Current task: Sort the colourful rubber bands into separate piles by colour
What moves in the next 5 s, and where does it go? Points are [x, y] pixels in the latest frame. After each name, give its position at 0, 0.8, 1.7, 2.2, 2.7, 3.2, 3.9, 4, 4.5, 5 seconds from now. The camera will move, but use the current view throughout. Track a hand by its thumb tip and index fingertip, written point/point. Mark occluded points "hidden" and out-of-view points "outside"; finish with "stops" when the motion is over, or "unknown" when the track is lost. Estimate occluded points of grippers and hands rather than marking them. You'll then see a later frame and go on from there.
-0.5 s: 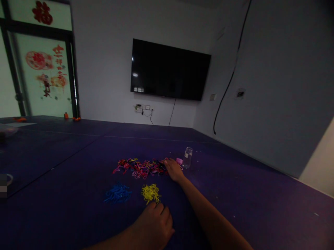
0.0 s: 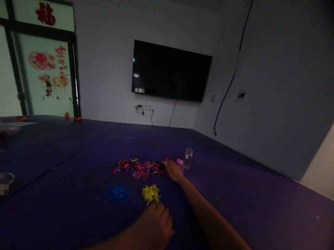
yellow rubber band: hidden hidden hidden [172, 159] [153, 184] hidden hidden hidden hidden hidden
left hand: [175, 235]/[169, 222] [175, 235]/[169, 221] [175, 235]/[169, 222] [175, 236]/[170, 223] [173, 236]/[169, 224] [174, 236]/[169, 224] [174, 235]/[169, 229] stops
right hand: [164, 163]/[162, 163] [164, 162]/[162, 163] [167, 159]/[163, 161] [171, 157]/[165, 166] [151, 168]/[152, 182] [159, 164]/[154, 163] [162, 169]/[154, 163] [161, 171]/[152, 165] [163, 171]/[155, 163] [161, 169]/[157, 163]

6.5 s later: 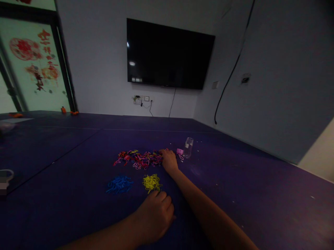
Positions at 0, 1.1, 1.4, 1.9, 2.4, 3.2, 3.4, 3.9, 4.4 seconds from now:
yellow rubber band: hidden hidden hidden hidden hidden hidden hidden [155, 151] [155, 164]
right hand: [165, 159]/[159, 153] [156, 155]/[153, 156] [156, 159]/[149, 150] [158, 160]/[153, 150] [156, 161]/[151, 155] [154, 159]/[151, 157] [154, 158]/[152, 158] [157, 152]/[152, 154] [156, 158]/[155, 166]

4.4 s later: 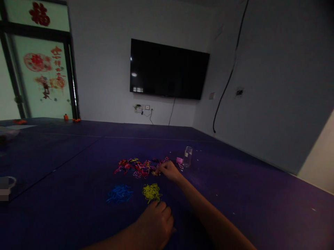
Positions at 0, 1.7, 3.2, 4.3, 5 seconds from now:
right hand: [156, 167]/[155, 175] [153, 162]/[151, 168] [151, 164]/[148, 164] [150, 165]/[146, 164] [154, 167]/[150, 164]

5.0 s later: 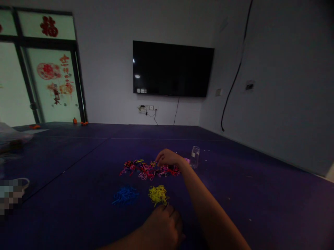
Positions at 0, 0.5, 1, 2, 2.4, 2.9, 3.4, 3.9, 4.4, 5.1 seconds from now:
yellow rubber band: [153, 164] [154, 165] [154, 164] [154, 162] [154, 162] [154, 162] [154, 162] [157, 160] [158, 186] hidden
right hand: [159, 167]/[155, 165] [158, 169]/[152, 167] [156, 168]/[151, 168] [163, 160]/[159, 156] [161, 162]/[156, 160] [162, 165]/[155, 163] [161, 165]/[155, 164] [163, 159]/[157, 160] [161, 180]/[158, 186] [159, 175]/[153, 176]

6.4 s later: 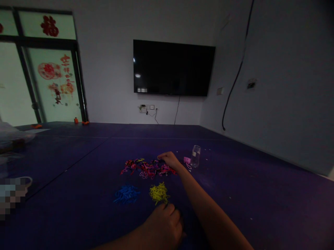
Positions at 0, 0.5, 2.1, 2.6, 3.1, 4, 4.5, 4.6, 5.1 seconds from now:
yellow rubber band: [158, 158] [160, 168] hidden hidden hidden hidden hidden hidden hidden
yellow rubber band: hidden hidden hidden hidden [157, 159] [160, 185] hidden hidden hidden
right hand: [162, 158]/[156, 159] [163, 166]/[159, 169] [158, 162]/[155, 158] [157, 164]/[153, 165] [159, 159]/[155, 162] [158, 177]/[156, 187] [151, 164]/[149, 169] [153, 164]/[150, 167] [153, 167]/[149, 170]

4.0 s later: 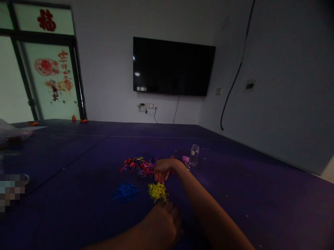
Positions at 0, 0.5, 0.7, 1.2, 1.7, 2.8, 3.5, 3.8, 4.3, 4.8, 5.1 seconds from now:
right hand: [156, 175]/[155, 185] [150, 162]/[148, 168] [152, 163]/[148, 165] [151, 165]/[148, 169] [151, 166]/[149, 169] [161, 159]/[159, 160] [160, 167]/[160, 168] [158, 169]/[159, 170] [147, 166]/[141, 167] unknown

